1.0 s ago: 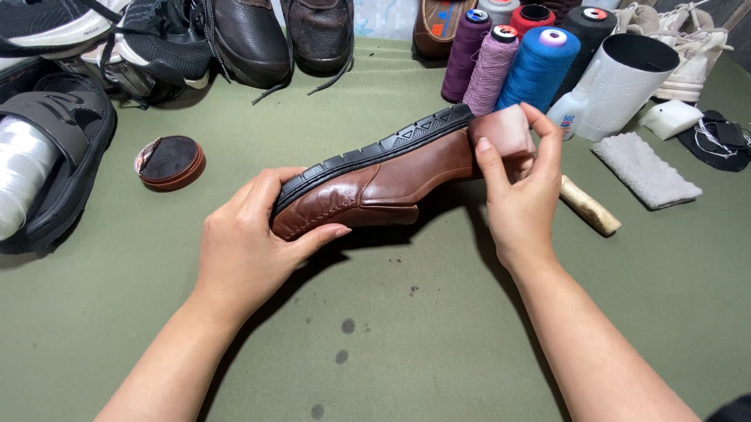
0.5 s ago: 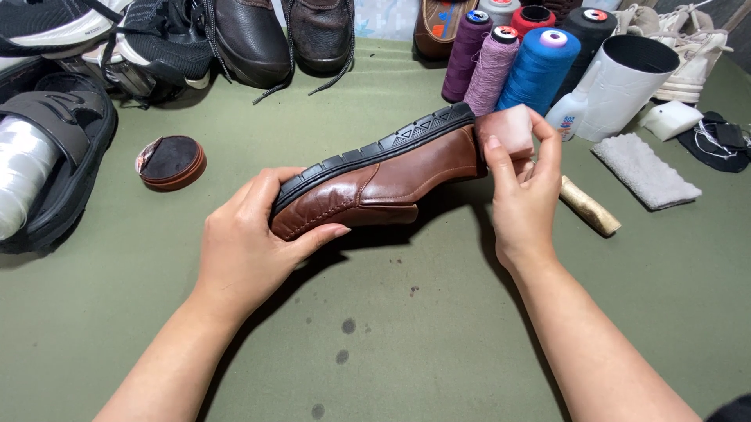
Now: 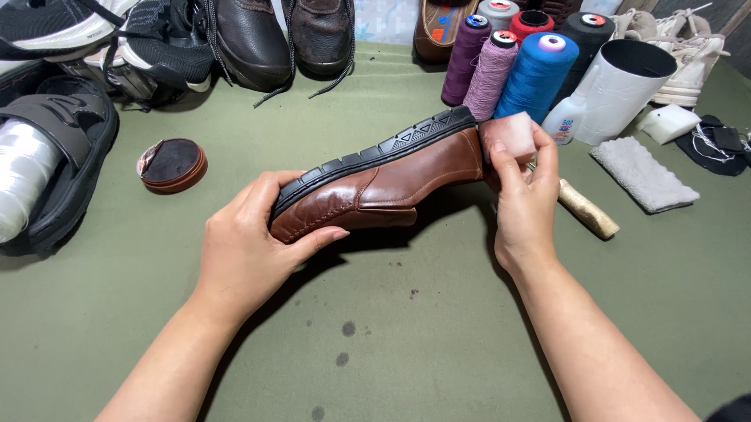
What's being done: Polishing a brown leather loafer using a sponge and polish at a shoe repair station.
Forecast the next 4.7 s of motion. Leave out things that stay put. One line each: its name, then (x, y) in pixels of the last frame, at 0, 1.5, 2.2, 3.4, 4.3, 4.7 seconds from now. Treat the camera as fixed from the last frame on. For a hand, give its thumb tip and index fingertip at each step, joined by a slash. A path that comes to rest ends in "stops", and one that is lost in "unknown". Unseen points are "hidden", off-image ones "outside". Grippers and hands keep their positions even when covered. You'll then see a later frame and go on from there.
polish-stained white sponge: (508, 138) (499, 135) (505, 138) (465, 142) (455, 144) (447, 146)
right hand: (500, 144)/(523, 122) (484, 150)/(519, 110) (495, 148)/(519, 123) (455, 161)/(484, 108) (448, 164)/(470, 111) (443, 161)/(457, 109)

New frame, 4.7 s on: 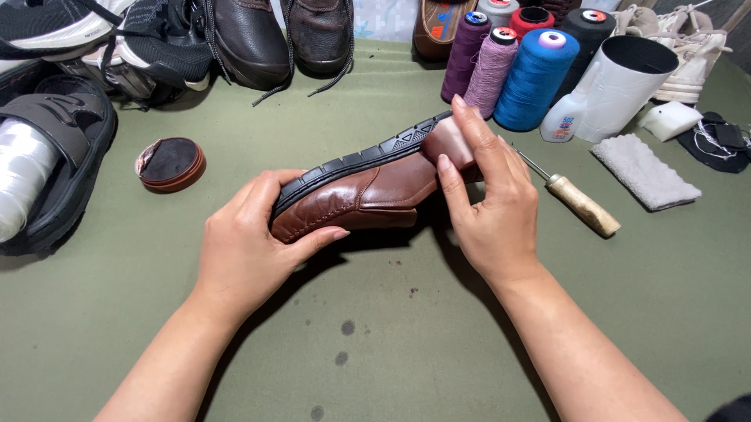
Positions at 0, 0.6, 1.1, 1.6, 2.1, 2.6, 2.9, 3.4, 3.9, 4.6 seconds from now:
brown leather loafer: (375, 181) (375, 180) (375, 180) (375, 181) (374, 181) (374, 180) (375, 180) (374, 180) (374, 180) (362, 155)
polish-stained white sponge: (448, 144) (458, 140) (448, 145) (412, 168) (401, 175) (411, 167) (434, 153) (420, 161) (419, 161) (499, 121)
left hand: (341, 231)/(304, 181) (341, 232)/(305, 181) (341, 231)/(305, 182) (340, 232)/(306, 182) (341, 233)/(307, 182) (340, 232)/(305, 182) (341, 231)/(305, 182) (340, 232)/(305, 182) (340, 231)/(306, 182) (313, 194)/(290, 177)
right hand: (444, 160)/(458, 107) (455, 153)/(471, 103) (443, 160)/(456, 108) (412, 182)/(412, 133) (403, 191)/(400, 142) (410, 184)/(414, 132) (430, 169)/(443, 116) (418, 178)/(426, 124) (417, 179)/(426, 125) (496, 138)/(547, 84)

